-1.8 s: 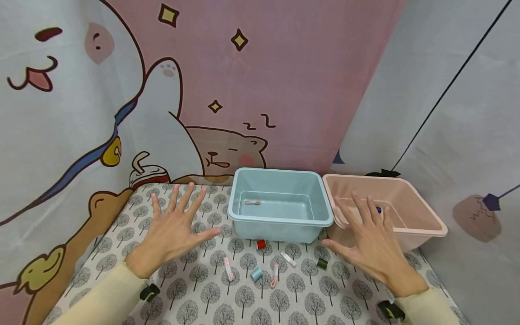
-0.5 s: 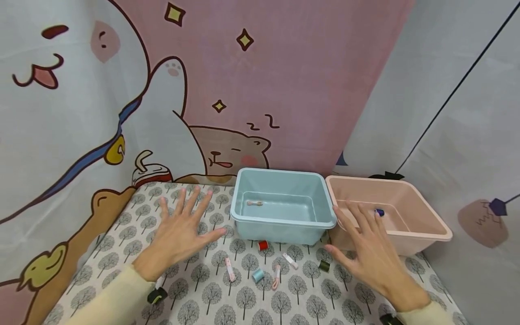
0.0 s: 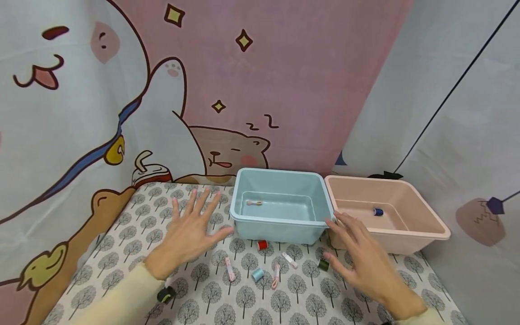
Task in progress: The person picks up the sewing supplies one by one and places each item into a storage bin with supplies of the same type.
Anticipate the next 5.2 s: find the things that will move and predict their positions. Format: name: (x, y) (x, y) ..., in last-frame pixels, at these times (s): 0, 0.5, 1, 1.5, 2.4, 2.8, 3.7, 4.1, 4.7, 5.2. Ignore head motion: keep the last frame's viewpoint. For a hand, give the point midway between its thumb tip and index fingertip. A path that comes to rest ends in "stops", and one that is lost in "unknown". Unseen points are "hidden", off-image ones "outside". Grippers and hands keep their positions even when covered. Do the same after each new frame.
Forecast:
dark green thread spool: (323, 265) (323, 265) (323, 265) (323, 265) (323, 265) (323, 265) (323, 264) (323, 261) (330, 250) (340, 232)
left hand: (231, 209) (242, 205) (250, 201) (253, 199) unknown
right hand: (331, 238) (327, 248) (323, 256) (325, 261) (325, 264) (325, 266) (325, 266) (326, 264) (334, 253) (343, 234)

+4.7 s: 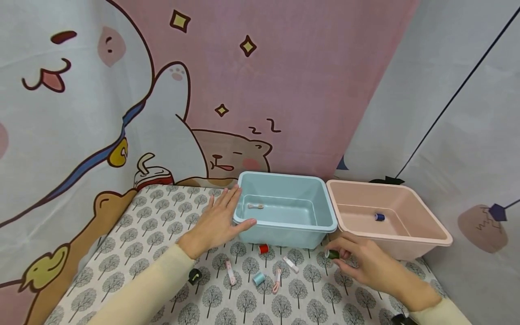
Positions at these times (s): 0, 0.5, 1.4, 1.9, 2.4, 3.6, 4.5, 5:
dark green thread spool: (332, 255) (342, 236) (362, 204) (369, 197) (376, 192) (358, 218) stops
right hand: (336, 257) (345, 238) (370, 206) (377, 200) (382, 195) (382, 192) (363, 214) (344, 230)

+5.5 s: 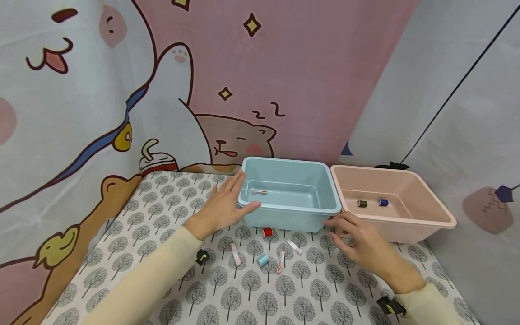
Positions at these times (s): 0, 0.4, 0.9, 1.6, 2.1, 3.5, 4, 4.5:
pale pink thread snips with white cap: (295, 246) (295, 246) (295, 246) (295, 246) (295, 247) (296, 243) (295, 239) (295, 234)
right hand: (334, 231) (322, 240) (307, 245) (300, 247) (299, 247) (304, 245) (302, 242) (304, 237)

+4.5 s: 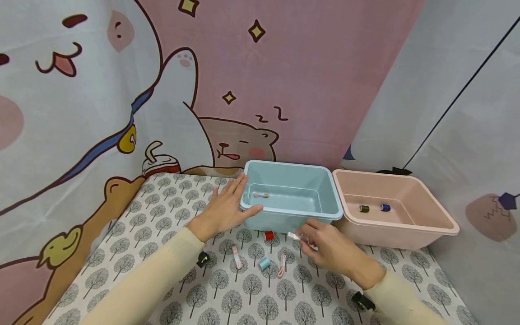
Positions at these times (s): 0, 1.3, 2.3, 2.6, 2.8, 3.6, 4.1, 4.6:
pale pink thread snips with white cap: (297, 237) (296, 195) (292, 173) (290, 169) (290, 167) (284, 164) (280, 196) (280, 196)
right hand: (305, 241) (305, 197) (301, 175) (299, 171) (298, 169) stops

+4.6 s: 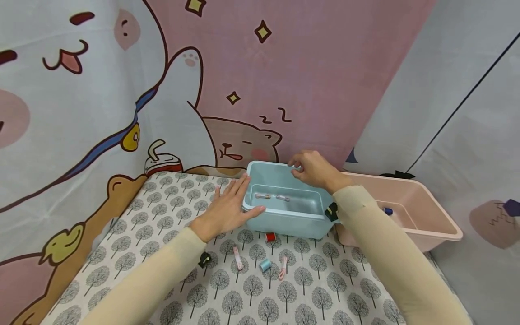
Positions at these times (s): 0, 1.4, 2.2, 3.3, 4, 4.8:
right hand: (297, 170) (292, 195) (294, 216) (293, 244) (287, 265) (284, 276)

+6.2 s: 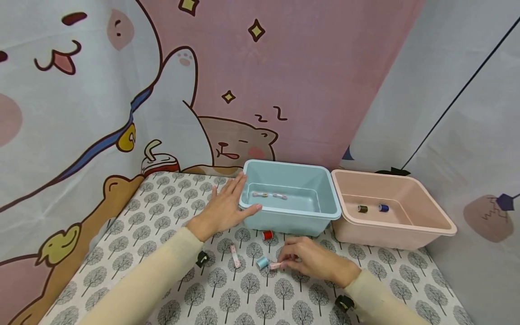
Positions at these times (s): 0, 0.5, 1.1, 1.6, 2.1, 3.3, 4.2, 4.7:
pink thread snips with loop handle: (279, 265) (283, 257) (287, 243) (291, 227) (295, 216) (301, 193) (301, 177) (301, 173)
right hand: (286, 268) (289, 260) (292, 247) (298, 231) (300, 221) (306, 195) (307, 179) (306, 175)

